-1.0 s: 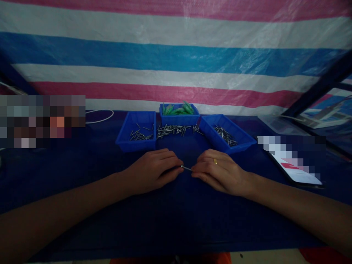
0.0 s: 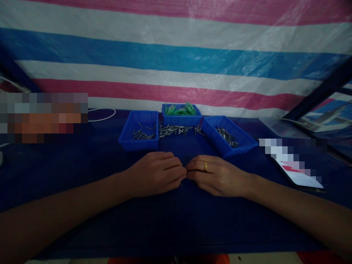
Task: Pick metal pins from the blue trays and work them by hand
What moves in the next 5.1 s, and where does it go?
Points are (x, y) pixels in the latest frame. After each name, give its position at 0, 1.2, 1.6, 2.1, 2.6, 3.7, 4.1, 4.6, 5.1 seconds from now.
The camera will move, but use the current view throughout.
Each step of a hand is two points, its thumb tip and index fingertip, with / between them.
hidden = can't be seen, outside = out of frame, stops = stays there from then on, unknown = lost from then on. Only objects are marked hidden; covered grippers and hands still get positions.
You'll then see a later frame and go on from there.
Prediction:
silver metal pin: (181, 183) (174, 184) (186, 175) (186, 169) (184, 167) (181, 159) (181, 158) (172, 146) hidden
left hand: (183, 175)/(181, 176) (172, 187)/(171, 184) (180, 174)/(181, 174) (180, 168)/(183, 166) (178, 166)/(181, 163) (177, 162)/(181, 160) (178, 162)/(179, 160) (167, 150)/(164, 149) (150, 133)/(144, 137)
right hand: (194, 179)/(186, 179) (193, 177)/(185, 176) (193, 177)/(186, 176) (193, 177)/(183, 170) (193, 175)/(183, 170) (196, 172)/(181, 161) (195, 172)/(181, 163) (191, 167)/(183, 154) (188, 164)/(183, 149)

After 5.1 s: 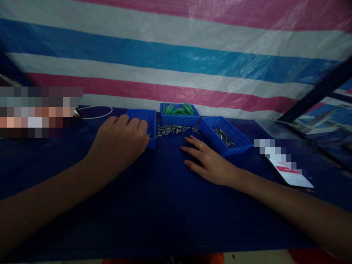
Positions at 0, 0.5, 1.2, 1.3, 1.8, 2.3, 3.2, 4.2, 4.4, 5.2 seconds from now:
left hand: (148, 132)/(141, 136) (174, 168)/(179, 164) (172, 167)/(174, 164) (172, 167)/(174, 164) (172, 167)/(174, 165) (172, 168)/(174, 166) (172, 169)/(174, 166) (172, 167)/(175, 164) (172, 168)/(174, 166) (170, 168)/(172, 166)
right hand: (186, 163)/(180, 148) (182, 157)/(180, 139) (181, 157)/(182, 140) (182, 157)/(182, 140) (181, 156)/(183, 139) (181, 154)/(184, 138) (181, 155)/(183, 138) (181, 154)/(181, 137) (181, 154)/(182, 138) (186, 158)/(180, 152)

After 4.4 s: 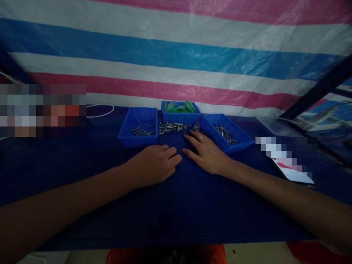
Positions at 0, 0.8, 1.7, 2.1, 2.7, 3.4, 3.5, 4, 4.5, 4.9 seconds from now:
silver metal pin: hidden (185, 139) (179, 163) (181, 161) stops
right hand: (183, 151)/(184, 136) (188, 155)/(182, 149) (192, 178)/(184, 175) (190, 166)/(184, 161) (190, 167)/(185, 166) stops

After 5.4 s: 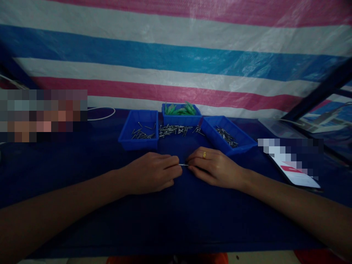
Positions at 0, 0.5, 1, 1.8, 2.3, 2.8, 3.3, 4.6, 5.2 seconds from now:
left hand: (175, 174)/(174, 176) (173, 173)/(177, 174) (173, 173)/(176, 172) (174, 171)/(177, 171) (178, 167)/(180, 159) (178, 165)/(178, 164) (183, 168)/(186, 163) (180, 166)/(172, 169) (178, 164)/(179, 163)

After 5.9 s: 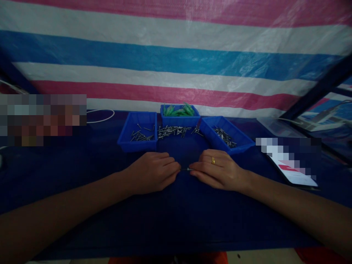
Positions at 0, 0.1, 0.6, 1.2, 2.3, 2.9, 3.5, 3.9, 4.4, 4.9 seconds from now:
silver metal pin: (185, 169) (186, 167) (184, 163) (183, 163) (182, 161) (216, 116) hidden hidden hidden hidden
left hand: (178, 171)/(176, 172) (176, 169)/(175, 171) (175, 163)/(173, 165) (176, 165)/(170, 167) (173, 161)/(170, 164) (173, 162)/(172, 163) stops
right hand: (194, 173)/(190, 171) (193, 171)/(192, 171) (189, 170)/(192, 169) (190, 166)/(191, 167) (190, 175)/(190, 173) (200, 145)/(204, 120) (187, 164)/(184, 147) (186, 156)/(185, 140) (182, 163)/(179, 143) (183, 162)/(179, 143)

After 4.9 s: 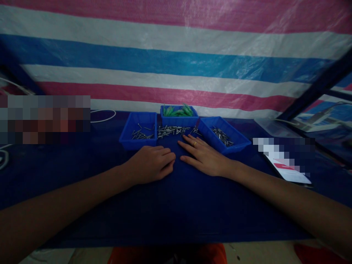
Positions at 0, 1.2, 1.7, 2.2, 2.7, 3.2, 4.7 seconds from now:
right hand: (181, 159)/(178, 142) (181, 159)/(177, 142) (183, 157)/(179, 143) (186, 157)/(178, 149) (192, 157)/(180, 158) (192, 156)/(182, 152) (188, 161)/(185, 162)

